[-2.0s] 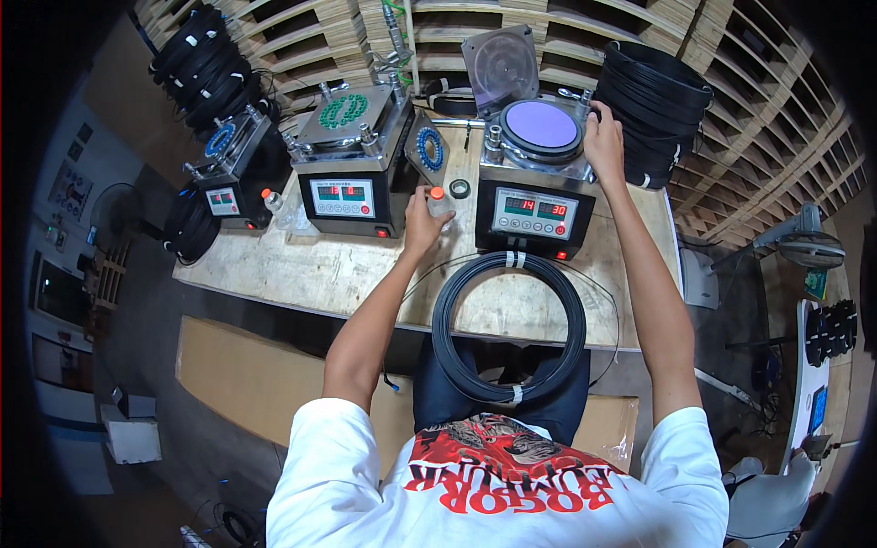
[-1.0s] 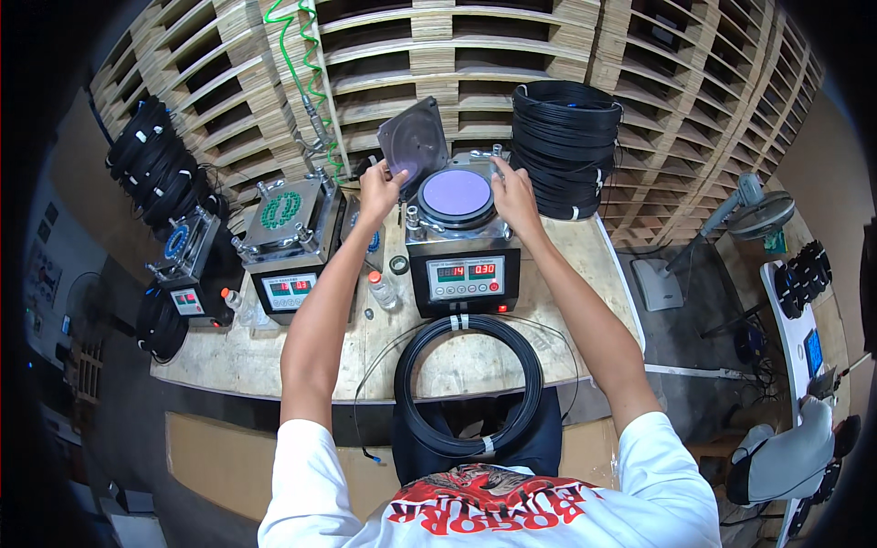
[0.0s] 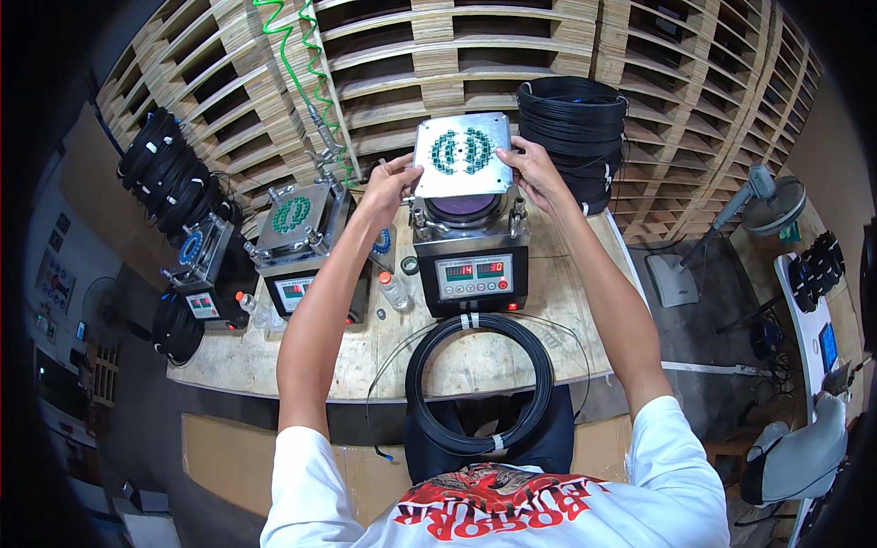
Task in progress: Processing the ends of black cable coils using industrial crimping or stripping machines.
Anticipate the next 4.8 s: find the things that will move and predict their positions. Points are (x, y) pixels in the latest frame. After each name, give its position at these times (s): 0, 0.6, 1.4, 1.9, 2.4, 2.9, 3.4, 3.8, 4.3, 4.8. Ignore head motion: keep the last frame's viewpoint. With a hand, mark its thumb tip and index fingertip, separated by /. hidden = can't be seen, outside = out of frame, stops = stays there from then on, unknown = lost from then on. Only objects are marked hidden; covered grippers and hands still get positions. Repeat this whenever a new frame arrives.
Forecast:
square metal fixture plate with green connectors: (462, 153) (466, 177) (469, 186) stops
left hand: (422, 168)/(420, 156) (430, 192)/(422, 178) (427, 199)/(417, 188) (438, 228)/(406, 196) (414, 204)/(400, 186) (397, 136)/(413, 141) (404, 136)/(425, 141) (393, 175)/(399, 168) (406, 317)/(419, 312) (412, 334)/(410, 335)
right hand: (496, 150)/(494, 143) (498, 174)/(502, 164) (511, 186)/(512, 181) (509, 223)/(517, 190) (514, 194)/(520, 175) (509, 134)/(502, 130) (504, 139)/(492, 140) (535, 170)/(528, 165) (530, 309)/(529, 308) (524, 313)/(525, 315)

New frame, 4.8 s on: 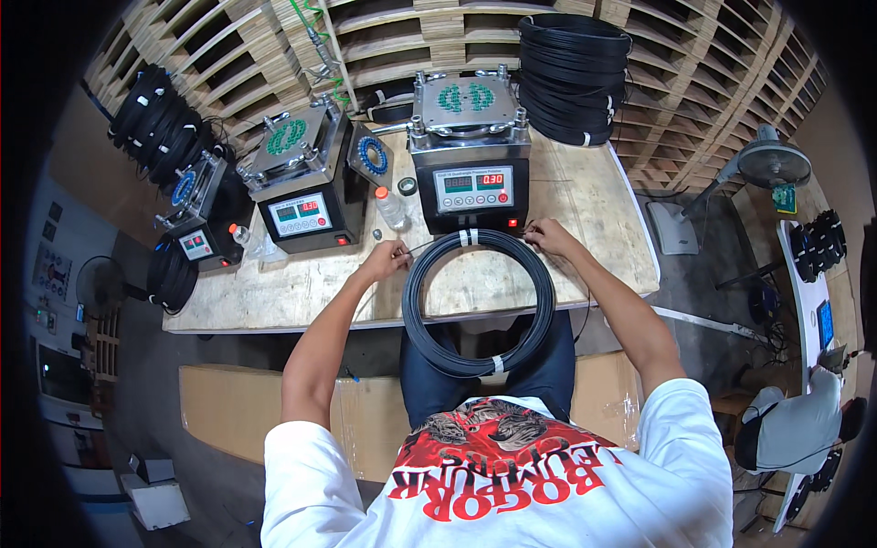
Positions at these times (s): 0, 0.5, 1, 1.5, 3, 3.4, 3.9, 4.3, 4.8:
black cable coil with white tape: (478, 301) (480, 302) (475, 309) (328, 286) (237, 173) (227, 197) (209, 219) (214, 213) (226, 202)
left hand: (410, 256)/(407, 258) (448, 264)/(437, 241) (436, 261)/(426, 246) (306, 242)/(292, 226) (229, 194)/(235, 203) (260, 213)/(275, 219) (271, 238)/(288, 239) (233, 221)/(235, 216) (228, 185)/(227, 181)
right hand: (524, 236)/(525, 239) (513, 257)/(523, 240) (522, 265)/(527, 235) (389, 206)/(375, 163) (356, 116)/(367, 130) (300, 205)/(304, 221) (282, 219)/(285, 214) (332, 192)/(349, 185) (378, 129)/(398, 119)

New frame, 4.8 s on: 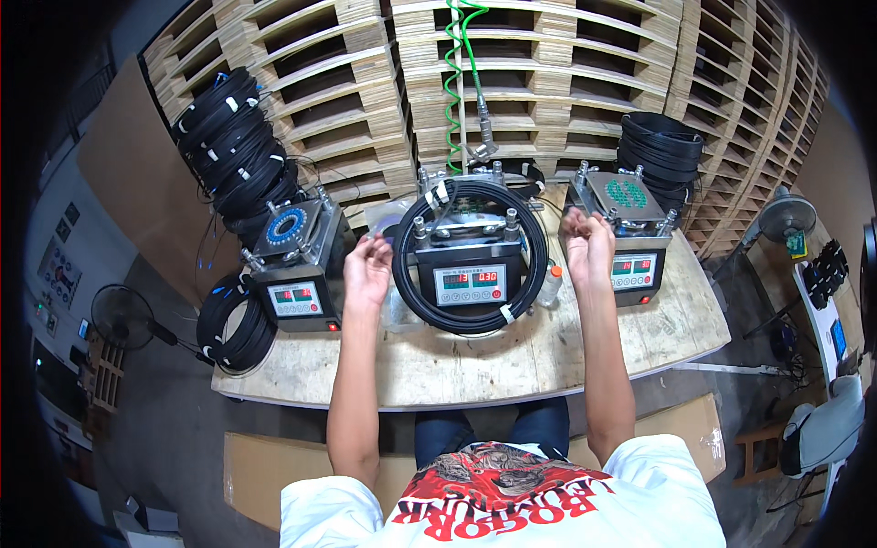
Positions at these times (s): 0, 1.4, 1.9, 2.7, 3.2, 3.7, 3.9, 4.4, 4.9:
left hand: (371, 238)/(370, 233) (436, 156)/(432, 161) (428, 157)/(426, 154) (435, 157)/(434, 151) (441, 175)/(446, 168) (450, 176)/(442, 180) (450, 181)/(438, 183) (451, 182)/(445, 182) (454, 188)/(452, 185)
right hand: (584, 215)/(594, 208) (482, 179)/(481, 171) (478, 185)/(477, 181) (485, 185)/(456, 172) (492, 209)/(457, 193) (484, 209)/(465, 193) (485, 209)/(466, 194) (485, 209)/(466, 192) (486, 204)/(469, 182)

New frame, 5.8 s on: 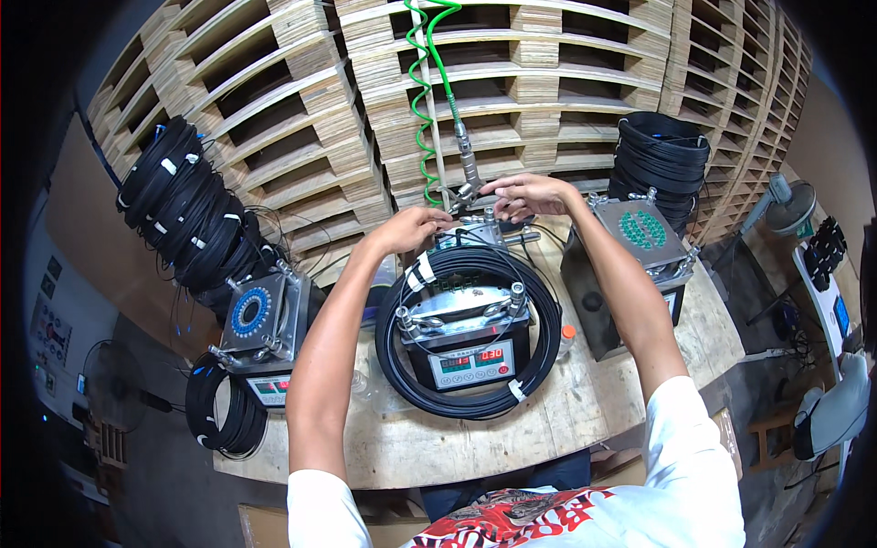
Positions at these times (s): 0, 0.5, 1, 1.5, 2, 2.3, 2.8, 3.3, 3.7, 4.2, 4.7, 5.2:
left hand: (436, 227)/(451, 219) (422, 233)/(444, 218) (422, 230)/(447, 211) (425, 225)/(446, 210) (434, 220)/(453, 212) (407, 182)/(423, 184) (391, 189)/(432, 204) (371, 209)/(383, 214) (380, 216)/(390, 213) (388, 216)/(395, 230) (392, 216)/(395, 228) (377, 267)/(377, 262)
right hand: (493, 195)/(480, 197) (468, 208)/(474, 218) (503, 198)/(497, 192) (496, 196)/(487, 197) (493, 200)/(481, 203) (506, 204)/(499, 198) (524, 240)/(508, 235) (530, 237)/(516, 233) (537, 238)/(526, 234) stops

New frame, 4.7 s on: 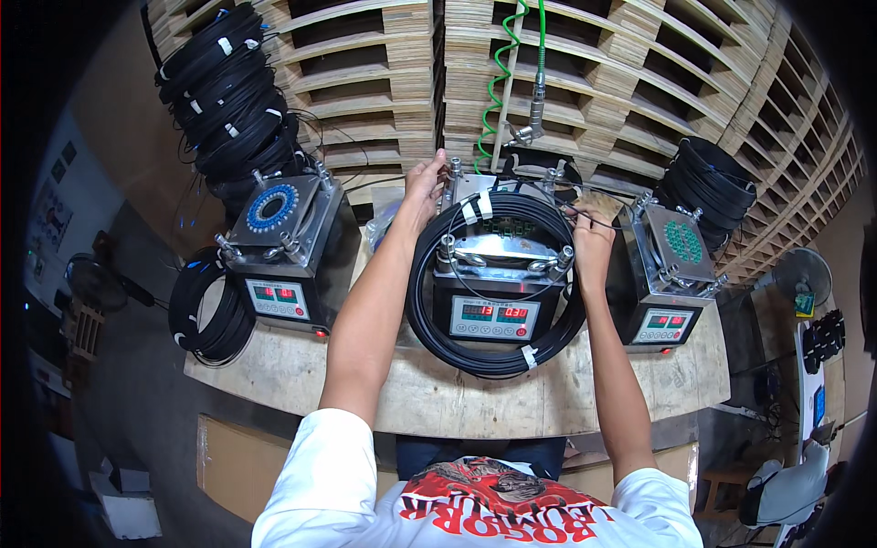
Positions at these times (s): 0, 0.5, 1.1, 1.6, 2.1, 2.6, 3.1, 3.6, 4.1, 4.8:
left hand: (445, 150)/(444, 163) (423, 192)/(424, 188) (456, 269)/(444, 258) (436, 263)/(422, 257) (428, 261)/(420, 259) (426, 246)/(419, 219) (423, 246)/(418, 228) (425, 246)/(417, 223) (429, 246)/(416, 229) (430, 247)/(418, 230)
right hand: (585, 212)/(574, 211) (588, 210)/(574, 210) (585, 213)/(574, 210) (585, 214)/(572, 211) (589, 220)/(577, 213) (527, 259)/(582, 228) (583, 277)/(590, 268) (585, 268)/(586, 264) (564, 287)/(575, 280) (518, 328)/(526, 309)

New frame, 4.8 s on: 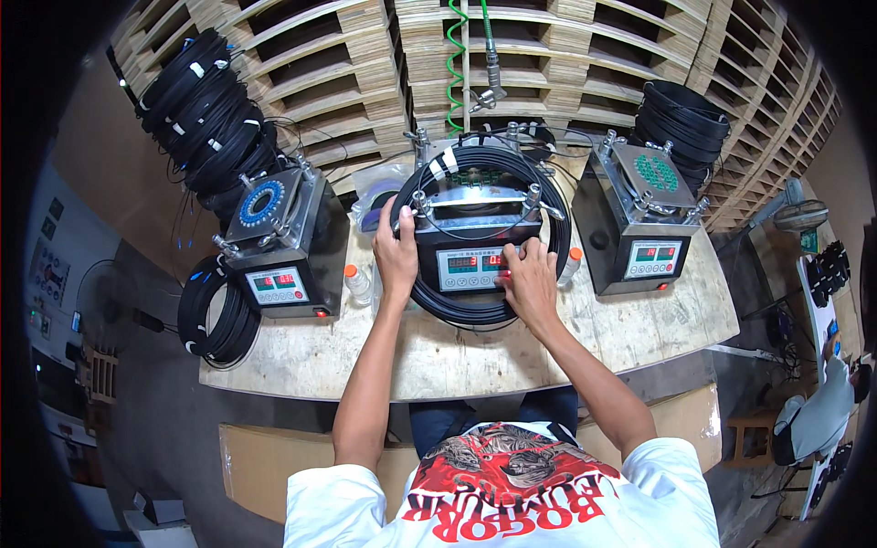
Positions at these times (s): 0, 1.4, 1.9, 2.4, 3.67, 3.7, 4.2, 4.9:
left hand: (407, 208)/(396, 199) (406, 229)/(404, 222) (395, 127)/(401, 141) (404, 131)/(404, 138) (415, 124)/(406, 133) (416, 125)/(406, 133) (419, 126)/(416, 136) (421, 129)/(415, 138)
right hand: (506, 277)/(510, 257) (565, 189)/(566, 206) (525, 119)/(518, 128) (518, 122)/(518, 134) (520, 136)/(507, 135) (520, 135)/(507, 135) (520, 136)/(513, 136) (522, 136)/(516, 133)

